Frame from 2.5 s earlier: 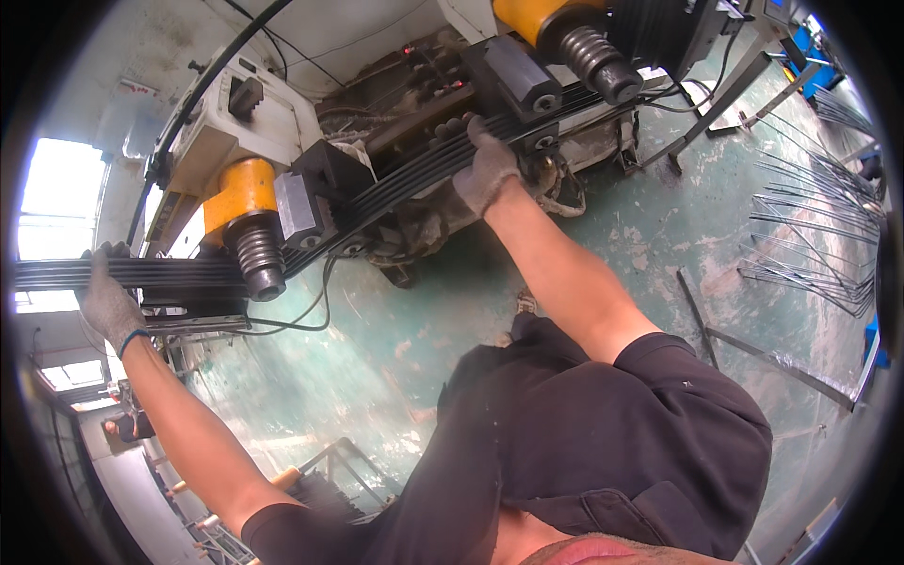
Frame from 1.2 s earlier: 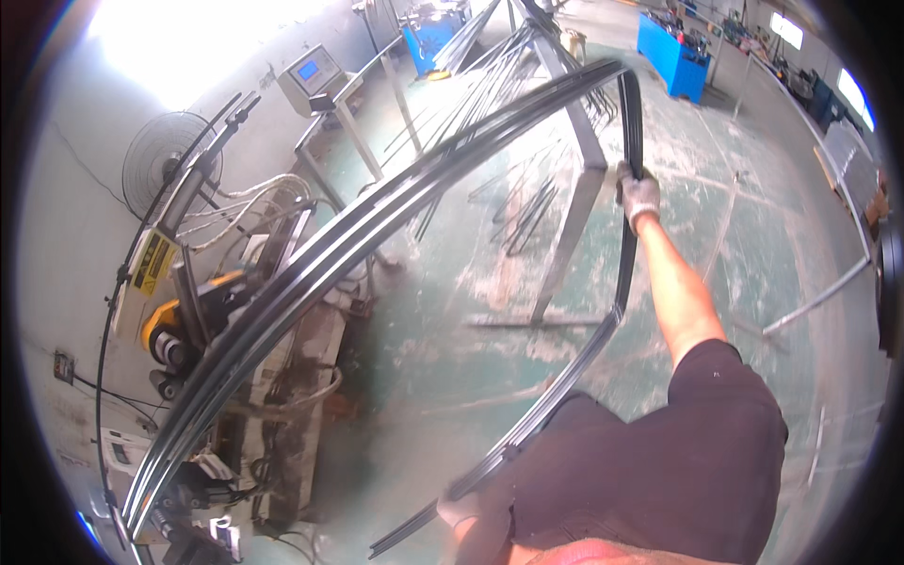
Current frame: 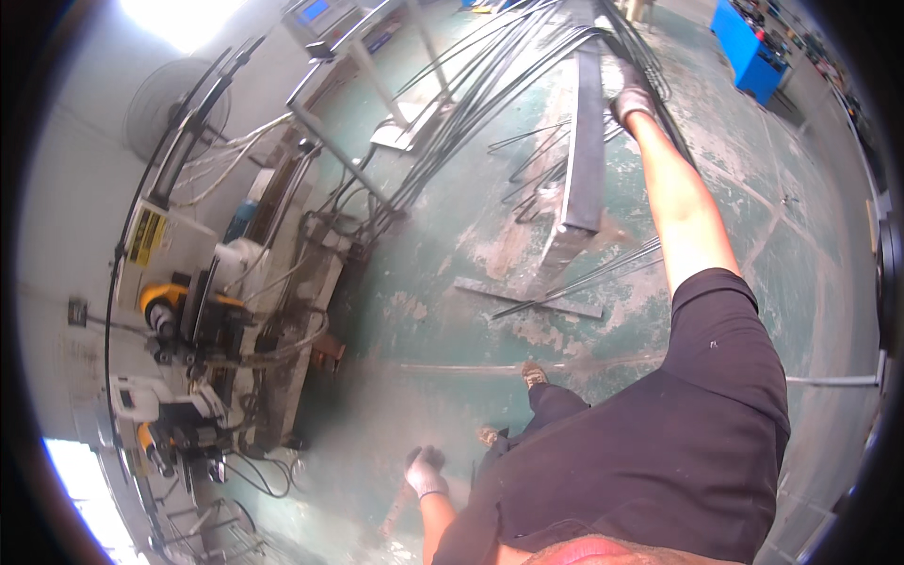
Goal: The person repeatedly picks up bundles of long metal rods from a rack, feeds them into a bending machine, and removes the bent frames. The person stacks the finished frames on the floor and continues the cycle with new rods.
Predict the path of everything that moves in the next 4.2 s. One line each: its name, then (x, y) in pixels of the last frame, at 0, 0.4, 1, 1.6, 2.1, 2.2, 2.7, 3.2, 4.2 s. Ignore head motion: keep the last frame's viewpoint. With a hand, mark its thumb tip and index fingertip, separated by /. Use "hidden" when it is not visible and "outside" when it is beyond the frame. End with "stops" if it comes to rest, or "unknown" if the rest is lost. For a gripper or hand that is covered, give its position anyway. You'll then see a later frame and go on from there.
left hand: (426, 454)/(418, 451) (441, 499)/(442, 494) outside outside outside stops
right hand: (604, 80)/(612, 66) (568, 307)/(568, 300) (432, 418)/(435, 414) outside/(343, 559) outside outside outside outside outside

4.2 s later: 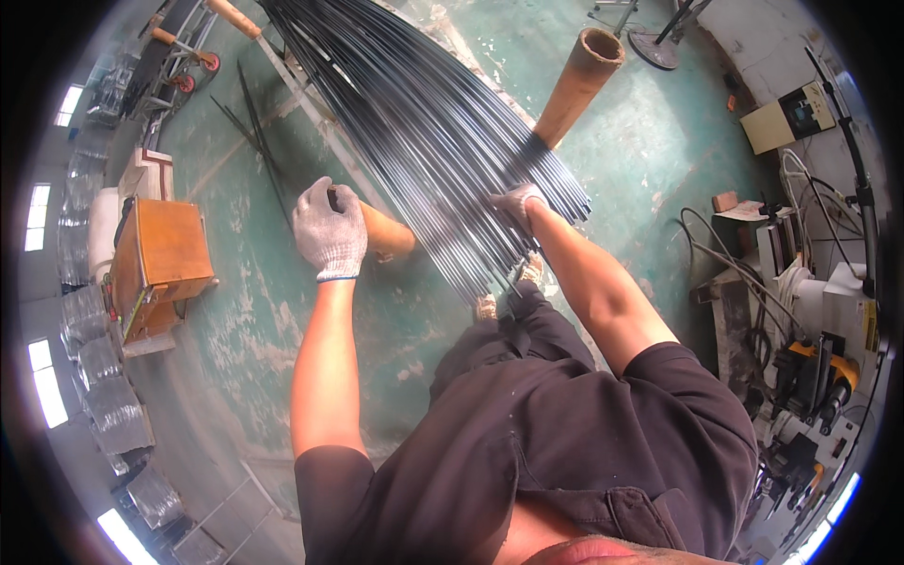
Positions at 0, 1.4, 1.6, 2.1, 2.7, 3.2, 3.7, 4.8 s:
bundle of long straight metal rods: (431, 134) (501, 246) (532, 292) (671, 396) (752, 436) (774, 450) (809, 403) (808, 394)
left hand: (341, 189)/(326, 180) (483, 196)/(495, 207) (510, 223)/(514, 232) (713, 329)/(713, 322) (807, 396)/(805, 389) (820, 383)/(818, 374) (835, 262)/(834, 269) (814, 252)/(813, 252)
right hand: (492, 199)/(503, 211) (618, 488)/(626, 489) (628, 477)/(631, 476) (674, 470)/(676, 467) (719, 468)/(725, 459) (749, 494)/(750, 489) (789, 462)/(789, 459) (804, 451)/(794, 449)

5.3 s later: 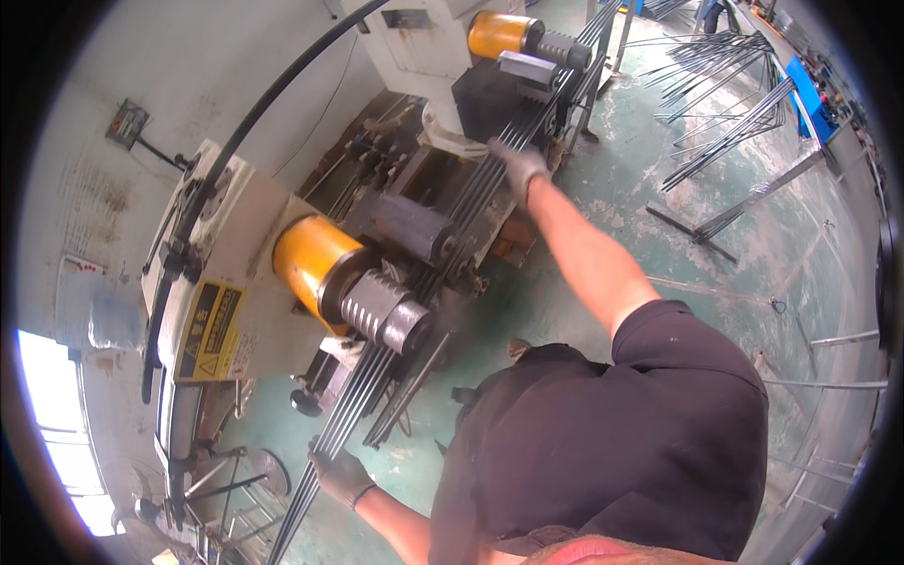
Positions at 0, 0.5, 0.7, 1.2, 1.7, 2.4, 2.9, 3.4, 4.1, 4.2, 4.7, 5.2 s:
bundle of long straight metal rods: (438, 261) (446, 235) (448, 232) (436, 261) (412, 315) (392, 352) (373, 374) (377, 376) (426, 311) (445, 295) (439, 279) (426, 301)
left hand: (322, 448)/(313, 440) (320, 450)/(313, 443) (317, 453)/(309, 446) (315, 454)/(314, 444) (304, 478)/(303, 468) (276, 552)/(274, 550) (270, 557)/(269, 551) (273, 556)/(269, 554) (269, 558)/(275, 552) (268, 554)/(272, 549) (277, 547)/(275, 548) (268, 555)/(270, 548)
right hand: (492, 143)/(500, 154) (513, 115)/(508, 127) (518, 113)/(513, 125) (510, 127)/(506, 133) (538, 182)/(528, 183) (524, 374)/(539, 368) (502, 383)/(514, 381) (505, 383)/(519, 381) (484, 406)/(500, 406) (488, 411)/(504, 412) (492, 413)/(508, 417) (496, 406)/(509, 410)

